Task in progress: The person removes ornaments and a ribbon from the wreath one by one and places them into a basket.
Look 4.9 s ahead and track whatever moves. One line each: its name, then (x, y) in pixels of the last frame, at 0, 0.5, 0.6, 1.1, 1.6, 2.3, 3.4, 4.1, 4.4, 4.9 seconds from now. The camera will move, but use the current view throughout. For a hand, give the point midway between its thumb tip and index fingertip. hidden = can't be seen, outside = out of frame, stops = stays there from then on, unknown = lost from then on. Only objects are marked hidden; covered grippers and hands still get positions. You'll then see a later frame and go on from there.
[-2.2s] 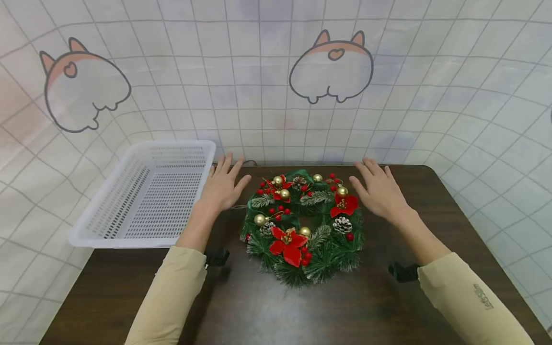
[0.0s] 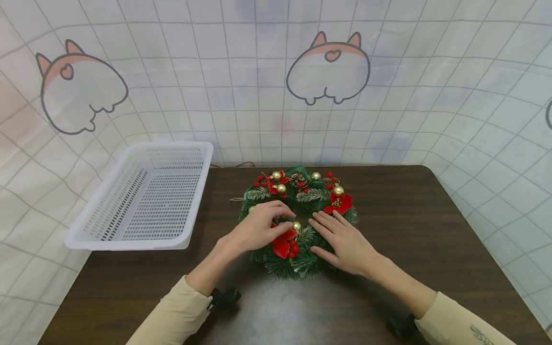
small gold ball ornament: (297, 226) (296, 226) (297, 227) (296, 227) (298, 226) (293, 227) (280, 229) (296, 234) (295, 234) (294, 241)
left hand: (293, 220) (297, 222) (298, 223) (298, 222) (300, 222) (296, 226) (283, 229) (298, 233) (299, 233) (298, 240)

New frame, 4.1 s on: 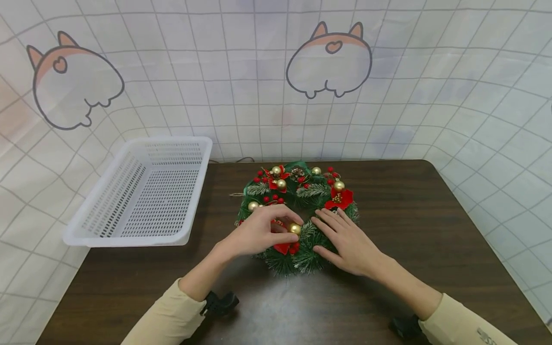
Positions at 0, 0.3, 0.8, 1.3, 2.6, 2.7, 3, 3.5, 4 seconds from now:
small gold ball ornament: (296, 230) (296, 230) (295, 237) (300, 244) (265, 242) (265, 244) (263, 242) (267, 240) (272, 251)
left hand: (298, 229) (299, 229) (298, 237) (302, 244) (268, 241) (267, 243) (268, 245) (271, 241) (276, 253)

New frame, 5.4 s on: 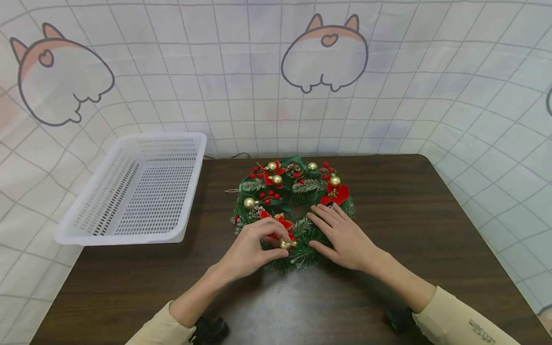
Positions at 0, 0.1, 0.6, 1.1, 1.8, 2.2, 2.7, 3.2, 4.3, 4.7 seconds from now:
small gold ball ornament: (285, 244) (284, 242) (281, 235) (260, 211) (228, 179) (211, 164) (198, 152) (187, 145) (176, 158) (184, 180)
left hand: (287, 246) (287, 243) (283, 235) (263, 213) (232, 180) (216, 166) (205, 154) (192, 147) (181, 157) (185, 171)

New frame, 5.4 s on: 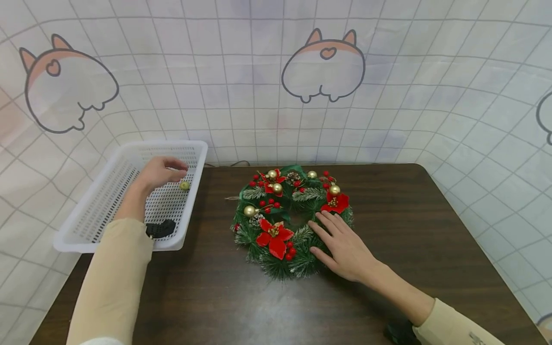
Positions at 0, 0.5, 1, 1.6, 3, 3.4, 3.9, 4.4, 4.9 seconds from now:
small gold ball ornament: (249, 211) (249, 211) (249, 211) (249, 211) (256, 206) (264, 203) (269, 199) (267, 191) (249, 174)
left hand: (191, 170) (211, 165) (236, 175) (248, 198) (259, 206) (266, 204) (271, 200) (269, 191) (251, 175)

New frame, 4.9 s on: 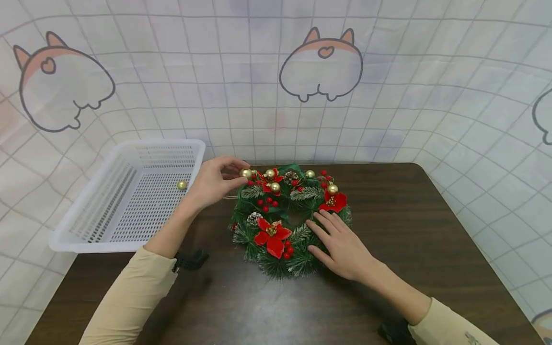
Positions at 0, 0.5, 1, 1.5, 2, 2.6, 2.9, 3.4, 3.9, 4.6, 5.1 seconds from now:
small gold ball ornament: (247, 173) (219, 155) (194, 146) (169, 152) (169, 168) (170, 197) stops
small gold ball ornament: (269, 173) (269, 173) (269, 173) (269, 173) (269, 173) (269, 173) (269, 173) (269, 173) (269, 173) (267, 175) (251, 200)
left hand: (248, 174) (222, 156) (197, 147) (174, 152) (175, 169) (176, 187) (176, 175) (198, 155) (234, 154) (251, 168) (247, 171)

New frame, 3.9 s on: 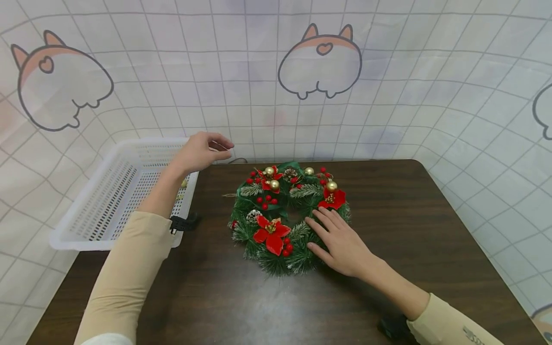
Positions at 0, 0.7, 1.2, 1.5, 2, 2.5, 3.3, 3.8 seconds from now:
small gold ball ornament: (269, 171) (266, 174) (250, 198) (252, 203) (252, 203) (247, 207) (249, 211) (247, 216)
left hand: (233, 152) (250, 166) (245, 170) (247, 177) (251, 185) (254, 196) (251, 212) (249, 215)
right hand: (304, 229) (308, 235) (330, 206) (329, 193) (293, 241) (297, 234) (304, 218) (306, 212)

